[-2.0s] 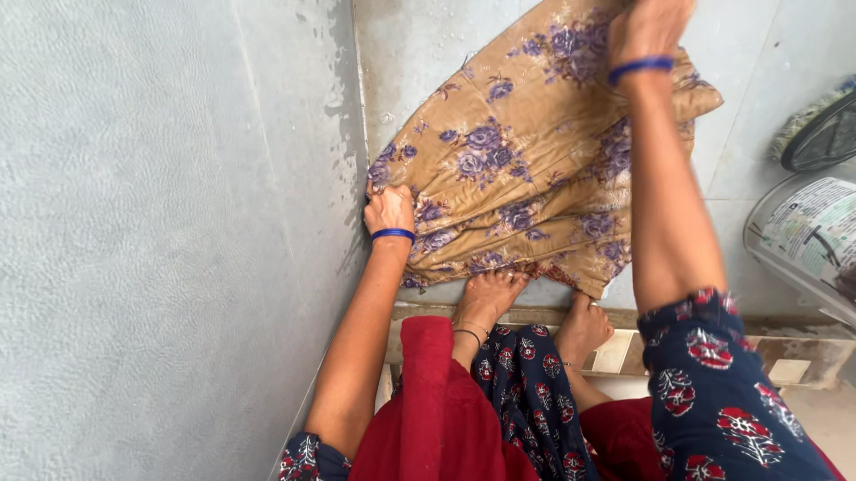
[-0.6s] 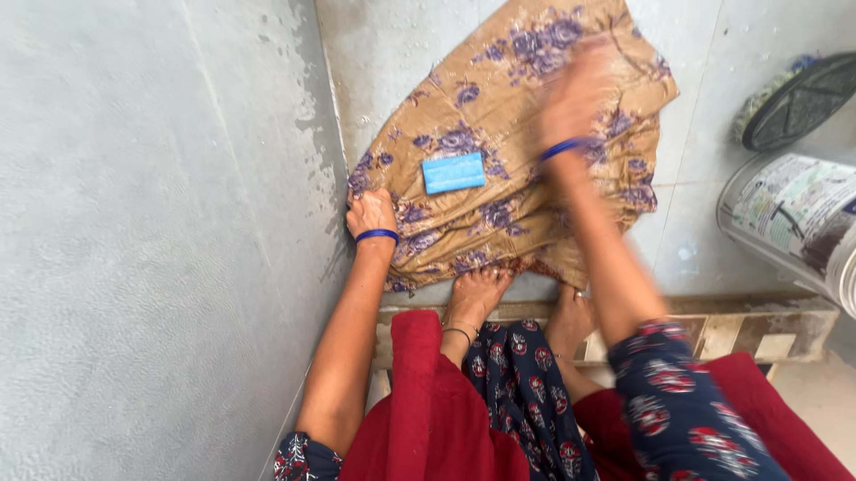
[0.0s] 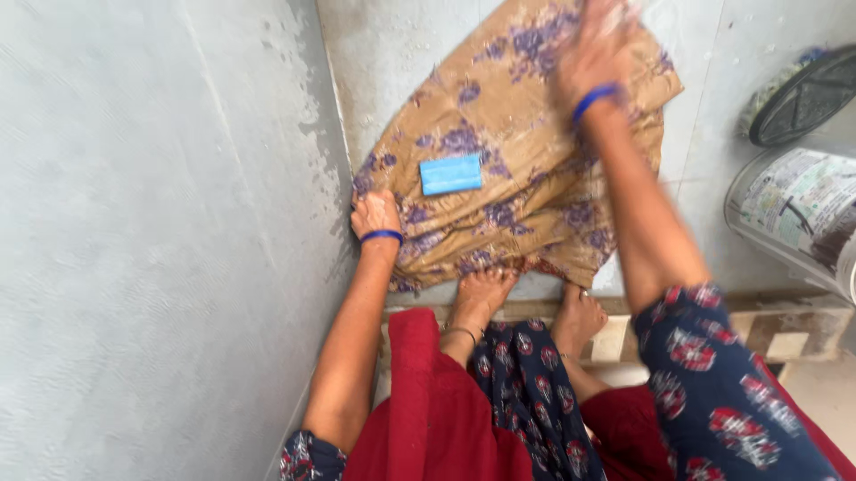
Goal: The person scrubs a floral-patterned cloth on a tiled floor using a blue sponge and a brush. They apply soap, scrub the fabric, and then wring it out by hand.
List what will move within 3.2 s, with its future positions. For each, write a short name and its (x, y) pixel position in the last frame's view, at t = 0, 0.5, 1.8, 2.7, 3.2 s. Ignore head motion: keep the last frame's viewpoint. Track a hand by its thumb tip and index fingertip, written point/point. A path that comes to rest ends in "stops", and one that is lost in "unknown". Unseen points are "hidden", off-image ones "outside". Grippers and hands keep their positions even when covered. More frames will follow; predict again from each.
tan cloth with purple flowers: (522, 154) (520, 148) (498, 158) (544, 154) (490, 138)
blue soap bar: (451, 175) (451, 175) (636, 72) (678, 54) (591, 39)
left hand: (386, 197)/(379, 200) (382, 193)/(380, 204) (380, 198)/(377, 207) (423, 222)/(422, 176) (430, 190)/(398, 111)
right hand: (541, 52)/(565, 8) (556, 13)/outside (613, 79)/(636, 58) (673, 79)/(683, 74) (597, 37)/(620, 25)

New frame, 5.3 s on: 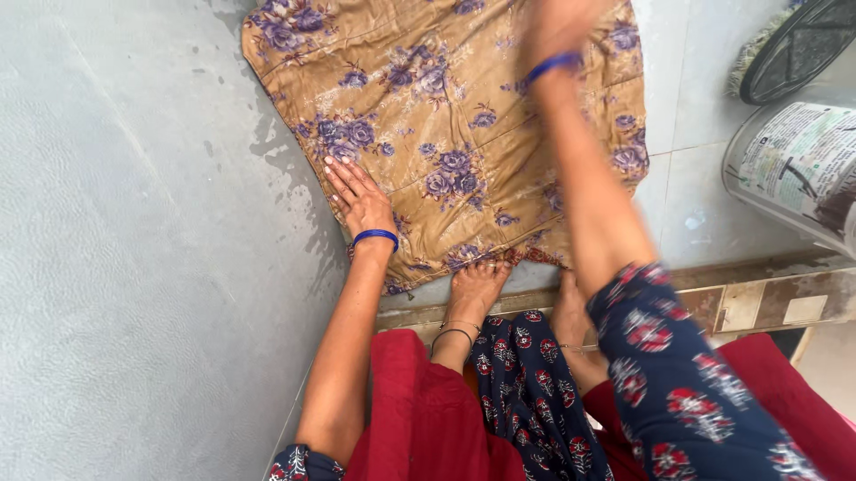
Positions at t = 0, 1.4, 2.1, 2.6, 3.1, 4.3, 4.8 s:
tan cloth with purple flowers: (448, 127) (458, 142) (452, 137) (465, 136) (471, 149) (507, 137) (564, 398)
blue soap bar: hidden (468, 55) (526, 116) (668, 82) (547, 133) (752, 205) (752, 205)
left hand: (362, 190)/(343, 158) (367, 190)/(349, 160) (372, 193)/(350, 166) (372, 189)/(352, 159) (376, 203)/(349, 157) (429, 239)/(414, 220) (340, 470)/(275, 349)
right hand: outside (459, 64)/(481, 46) (504, 122)/(532, 100) (641, 93)/(656, 68) (541, 148)/(531, 137) (693, 208)/(702, 159) outside

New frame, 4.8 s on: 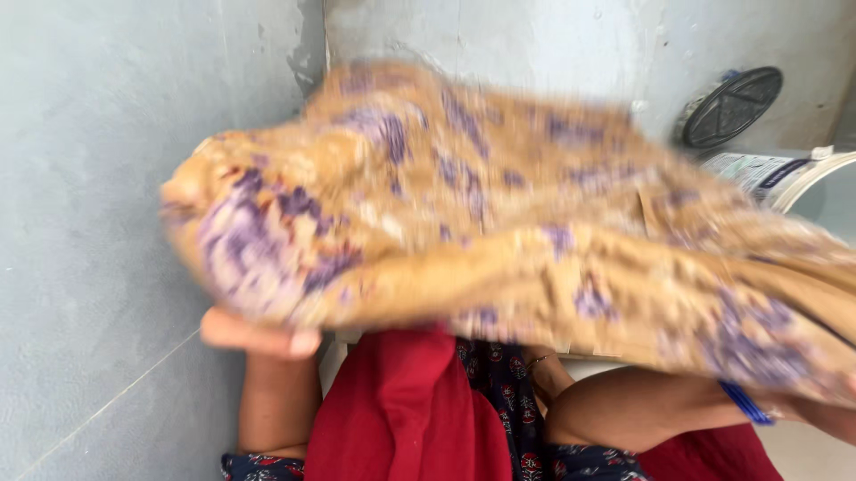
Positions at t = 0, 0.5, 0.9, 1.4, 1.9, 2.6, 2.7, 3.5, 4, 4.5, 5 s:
tan cloth with purple flowers: (488, 220) (512, 83) (498, 99) (499, 113) (513, 113) (507, 119) (508, 116) (501, 126) (502, 128) (503, 113) (498, 118)
blue soap bar: (647, 194) (647, 194) (647, 194) (647, 194) (635, 176) (619, 179) (607, 184) (538, 87) (403, 108) (336, 138) (332, 139)
left hand: (313, 212)/(294, 116) outside (394, 174)/(355, 156) (366, 184)/(357, 171) (381, 204)/(367, 179) (363, 182)/(358, 161) (371, 186)/(363, 168) (373, 206)/(358, 192) (364, 203)/(350, 192) (354, 190)/(343, 180) (356, 194)/(339, 173)
right hand: (790, 243)/(837, 174) (715, 6)/outside (574, 189)/(612, 188) (622, 209)/(634, 209) (634, 201)/(661, 176) (639, 208)/(648, 175) (635, 207)/(640, 178) (554, 113)/(578, 96) (436, 152)/(431, 132) (375, 176)/(357, 157) (367, 176)/(347, 158)

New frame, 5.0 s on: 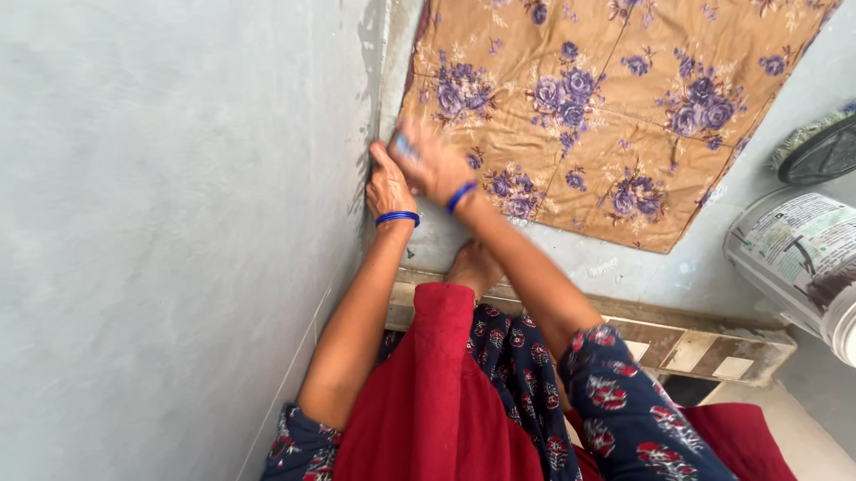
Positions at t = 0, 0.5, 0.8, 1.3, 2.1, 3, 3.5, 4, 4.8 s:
tan cloth with purple flowers: (595, 114) (580, 126) (583, 142) (579, 149) (586, 149) (576, 144) (574, 137) (574, 112) (610, 54)
blue soap bar: (405, 144) (657, 63) (474, 174) (553, 185) (553, 139) hidden hidden hidden outside
left hand: (399, 175)/(383, 149) (407, 186)/(381, 144) (413, 189)/(389, 141) (410, 190)/(397, 136) (409, 192)/(421, 119) (419, 152)/(452, 109) (426, 144)/(438, 100) (425, 132)/(436, 89) (425, 129)/(442, 85)
right hand: (419, 160)/(399, 138) (640, 68)/(683, 47) (480, 185)/(482, 168) (551, 188)/(573, 172) (544, 152)/(555, 140) unknown

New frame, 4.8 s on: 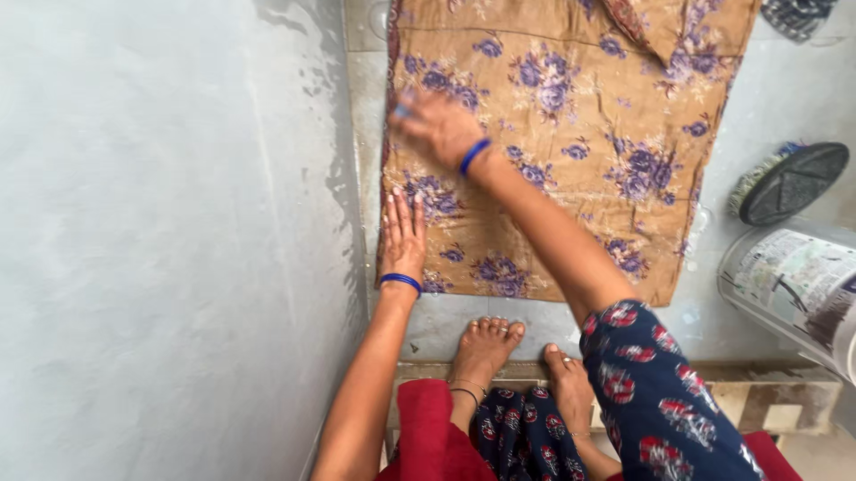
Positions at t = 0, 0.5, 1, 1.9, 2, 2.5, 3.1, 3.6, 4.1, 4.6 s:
tan cloth with purple flowers: (555, 140) (547, 138) (544, 162) (543, 167) (537, 163) (536, 170) (557, 167) (528, 227) (530, 233) (550, 184)
blue soap bar: (404, 110) (665, 38) (683, 57) (717, 91) (685, 112) (650, 181) (713, 210) (684, 246) (670, 198) (576, 149)
left hand: (408, 232)/(414, 195) (406, 236)/(411, 197) (404, 239)/(411, 199) (406, 239)/(413, 200) (409, 237)/(413, 200) (422, 210)/(389, 181) (408, 183)/(384, 174) (398, 225)/(391, 199) (405, 134)/(406, 127) (452, 228)/(416, 188)
right hand: (419, 128)/(399, 103) (597, 34)/(631, 9) unknown

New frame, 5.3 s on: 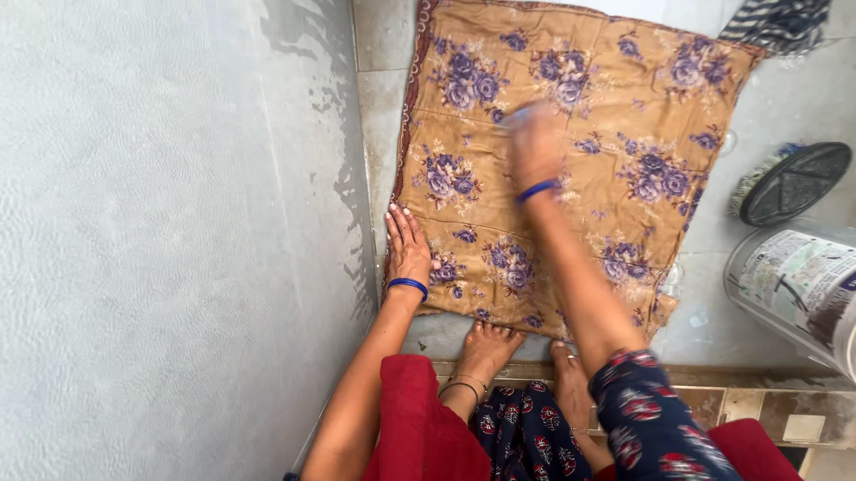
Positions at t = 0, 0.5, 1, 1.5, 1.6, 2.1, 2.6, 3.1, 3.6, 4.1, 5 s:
tan cloth with purple flowers: (562, 167) (554, 164) (561, 172) (556, 170) (561, 168) (548, 182) (545, 188) (551, 189) (549, 185) (547, 189) (534, 195)
blue soap bar: (522, 118) (659, 28) (395, 141) (579, 23) (601, 30) (721, 68) (593, 134) (626, 99) (532, 188) (695, 204) (629, 155)
left hand: (437, 261)/(405, 211) (430, 249)/(401, 203) (433, 261)/(401, 208) (418, 244)/(402, 210) (418, 238)/(402, 205) (411, 236)/(404, 204) (439, 260)/(409, 208) stops
right hand: (516, 139)/(520, 123) (626, 44)/(648, 11) (411, 144)/(399, 128) (552, 29)/(584, 12) (484, 39)/(491, 38) (704, 61)/(726, 48) (552, 165)/(561, 139) (585, 108)/(627, 69) (519, 217)/(522, 177) (672, 201)/(692, 183) (613, 172)/(620, 150)

